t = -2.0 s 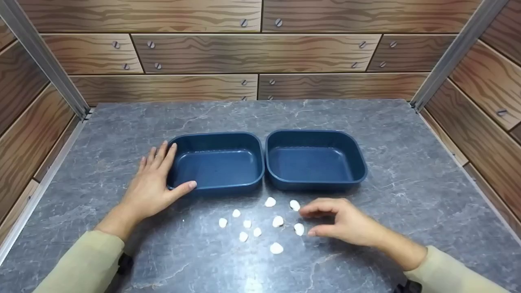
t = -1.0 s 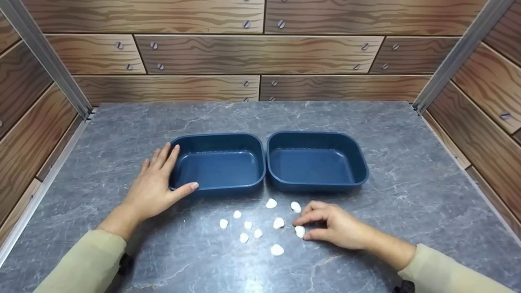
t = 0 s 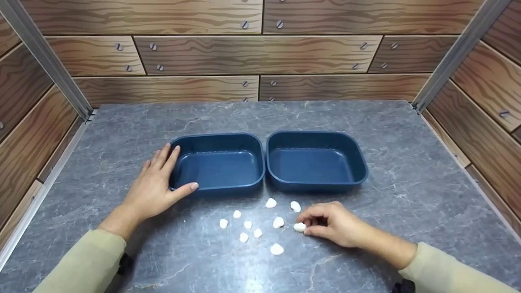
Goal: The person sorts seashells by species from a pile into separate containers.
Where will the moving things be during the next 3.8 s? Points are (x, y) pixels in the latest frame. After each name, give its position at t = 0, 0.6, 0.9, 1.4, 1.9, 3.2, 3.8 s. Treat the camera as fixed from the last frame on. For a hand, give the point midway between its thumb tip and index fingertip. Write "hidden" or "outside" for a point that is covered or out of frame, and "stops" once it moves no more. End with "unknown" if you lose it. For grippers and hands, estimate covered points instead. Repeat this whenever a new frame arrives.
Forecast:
white seashell: (300, 228) (299, 228) (298, 227) (265, 186) (222, 158) (204, 177) (204, 177)
right hand: (306, 229) (307, 230) (305, 230) (275, 191) (233, 163) (227, 160) (270, 184)

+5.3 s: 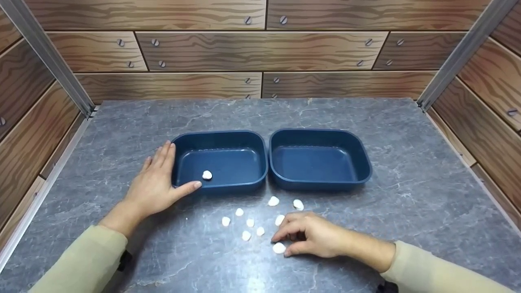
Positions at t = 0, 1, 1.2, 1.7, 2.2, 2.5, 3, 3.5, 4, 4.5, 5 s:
white seashell: (279, 248) (280, 248) (281, 247) (283, 247) (284, 243) (276, 220) (250, 171) (227, 148) (219, 149) (219, 155) (202, 157)
right hand: (285, 249) (287, 251) (288, 250) (287, 249) (289, 244) (282, 222) (257, 175) (234, 151) (227, 152) (227, 158) (230, 154)

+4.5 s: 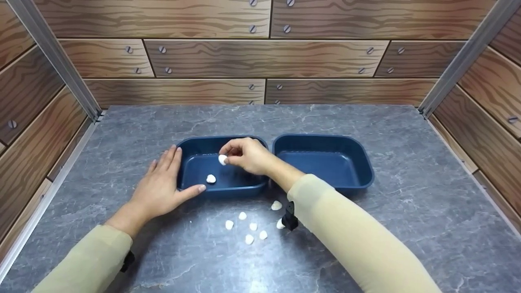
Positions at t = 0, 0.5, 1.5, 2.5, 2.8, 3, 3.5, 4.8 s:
white seashell: (223, 160) (206, 161) stops
right hand: (231, 162) (233, 159) (287, 184) (310, 214) (308, 214) (307, 215) (307, 217) (307, 220)

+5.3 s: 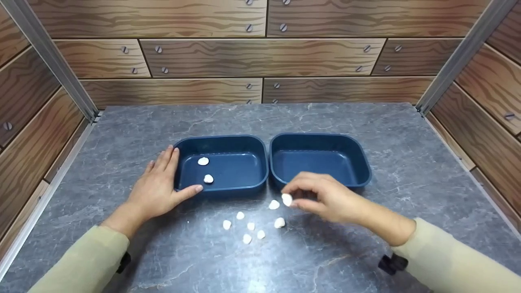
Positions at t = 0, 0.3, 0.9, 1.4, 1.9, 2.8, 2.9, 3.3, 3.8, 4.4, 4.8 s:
white seashell: (287, 199) (273, 181) (244, 155) (233, 149) (230, 152) (225, 159) (214, 171) stops
right hand: (293, 202) (280, 184) (252, 158) (241, 153) (237, 156) (235, 159) (235, 158) (241, 155) (261, 168) (281, 195) (285, 215)

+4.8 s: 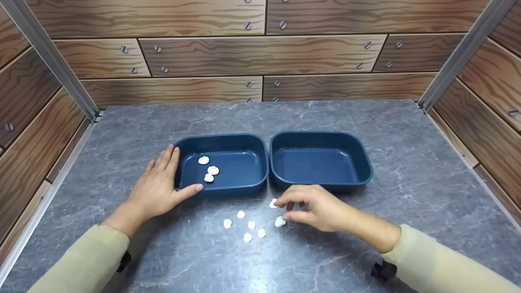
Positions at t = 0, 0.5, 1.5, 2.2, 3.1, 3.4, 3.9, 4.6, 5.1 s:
white seashell: (280, 221) (280, 221) (279, 221) (280, 221) (282, 219) (283, 220) (281, 199) (255, 154) (241, 143)
right hand: (286, 213) (289, 223) (286, 224) (287, 224) (289, 223) (290, 222) (287, 201) (263, 157) (249, 146)

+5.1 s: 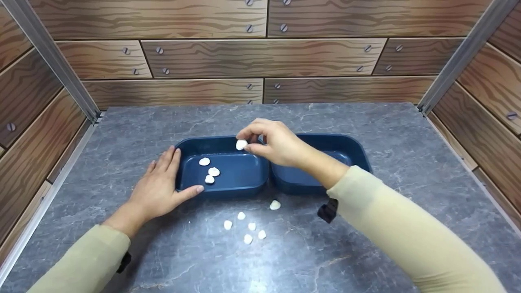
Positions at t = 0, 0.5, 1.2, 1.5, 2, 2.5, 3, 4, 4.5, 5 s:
white seashell: (242, 145) (233, 150) (230, 157) (220, 163) stops
right hand: (250, 148) (241, 153) (239, 159) (240, 156) (255, 156) (282, 173) (285, 198) (283, 212) stops

